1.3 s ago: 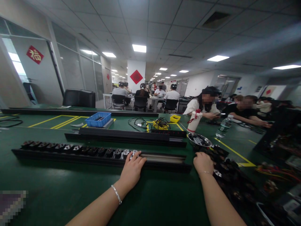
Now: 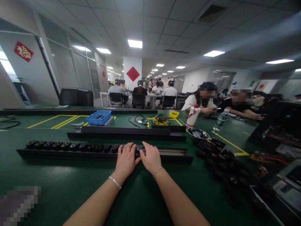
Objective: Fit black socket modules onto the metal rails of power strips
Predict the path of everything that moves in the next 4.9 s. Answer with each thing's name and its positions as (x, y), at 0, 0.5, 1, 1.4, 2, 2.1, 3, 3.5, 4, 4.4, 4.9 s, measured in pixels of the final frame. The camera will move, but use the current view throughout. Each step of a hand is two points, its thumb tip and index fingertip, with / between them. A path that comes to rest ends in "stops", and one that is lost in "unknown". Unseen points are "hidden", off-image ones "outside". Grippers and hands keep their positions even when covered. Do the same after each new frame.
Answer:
black socket module: (140, 149) (141, 149) (142, 149) (145, 149) (149, 149) (149, 149) (152, 148) (153, 148) (155, 149) (156, 149) (158, 150)
left hand: (139, 156)/(136, 145) (139, 157)/(138, 146) (139, 157)/(138, 146) (141, 158)/(139, 151) (141, 159)/(139, 151) stops
right hand: (143, 151)/(143, 144) (141, 149)/(141, 147) (143, 149)/(143, 148) (145, 150)/(145, 147) (148, 150)/(149, 148) (148, 150)/(149, 148) (151, 150)/(151, 149) (153, 150)/(152, 148) (154, 150)/(154, 148) (155, 150)/(155, 148) (156, 150)/(156, 147)

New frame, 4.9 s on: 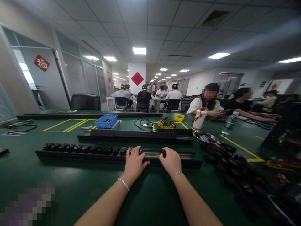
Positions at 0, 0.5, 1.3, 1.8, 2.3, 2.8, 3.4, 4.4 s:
black socket module: (164, 153) (167, 153) (170, 153) (170, 152) (172, 152) (172, 153) (176, 152) (179, 151)
right hand: (163, 154)/(162, 151) (166, 154)/(166, 151) (169, 154)/(168, 152) (170, 154)/(169, 152) (172, 154)/(171, 152) (171, 152)/(171, 152) (174, 152)/(175, 152) (177, 153)/(180, 148)

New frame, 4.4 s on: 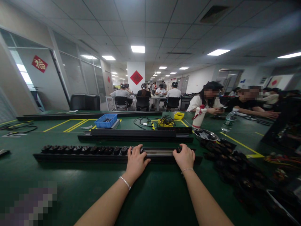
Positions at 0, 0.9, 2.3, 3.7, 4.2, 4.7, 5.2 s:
black socket module: (179, 149) (183, 149) (189, 150) (193, 150) (195, 150) stops
right hand: (177, 151)/(180, 146) (181, 151)/(183, 147) (185, 151)/(192, 147) (189, 151)/(195, 148) (191, 151)/(196, 149) stops

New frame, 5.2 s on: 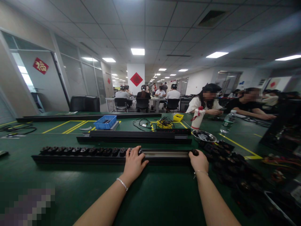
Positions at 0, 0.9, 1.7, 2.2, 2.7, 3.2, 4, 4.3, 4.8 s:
black socket module: (195, 153) (198, 153) (201, 153) (204, 154) (209, 155) (212, 150) hidden hidden hidden
right hand: (191, 152)/(194, 151) (193, 152)/(197, 152) (196, 152)/(200, 152) (198, 151)/(203, 152) (203, 151)/(207, 153) (204, 152)/(220, 150) (176, 153)/(173, 149) stops

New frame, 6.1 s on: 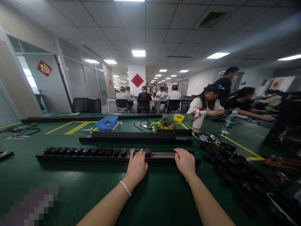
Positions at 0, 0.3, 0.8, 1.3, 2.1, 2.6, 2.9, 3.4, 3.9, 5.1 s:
black socket module: (148, 153) (149, 153) (150, 153) (152, 153) (153, 153) (156, 153) (156, 153) (159, 153) (161, 153) (163, 153)
right hand: (178, 154)/(174, 150) (178, 154)/(174, 150) (178, 154)/(174, 150) (177, 154)/(174, 150) (162, 163)/(155, 157) (163, 161)/(158, 157) (164, 161)/(159, 158) (167, 160)/(162, 159) (169, 160)/(164, 159) (161, 153)/(162, 150)

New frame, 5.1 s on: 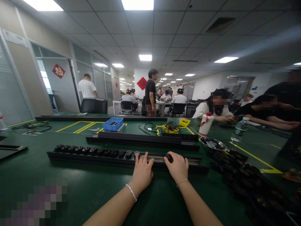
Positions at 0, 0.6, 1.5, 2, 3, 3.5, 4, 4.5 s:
black socket module: (169, 158) (171, 157) (174, 157) (175, 157) (178, 157) (179, 157) (180, 157) (183, 158)
right hand: (166, 157)/(167, 155) (169, 158)/(169, 156) (172, 158)/(173, 157) (173, 159)/(174, 157) (177, 160)/(178, 154) (178, 160)/(179, 154) (178, 160)/(180, 153) (181, 160)/(185, 154)

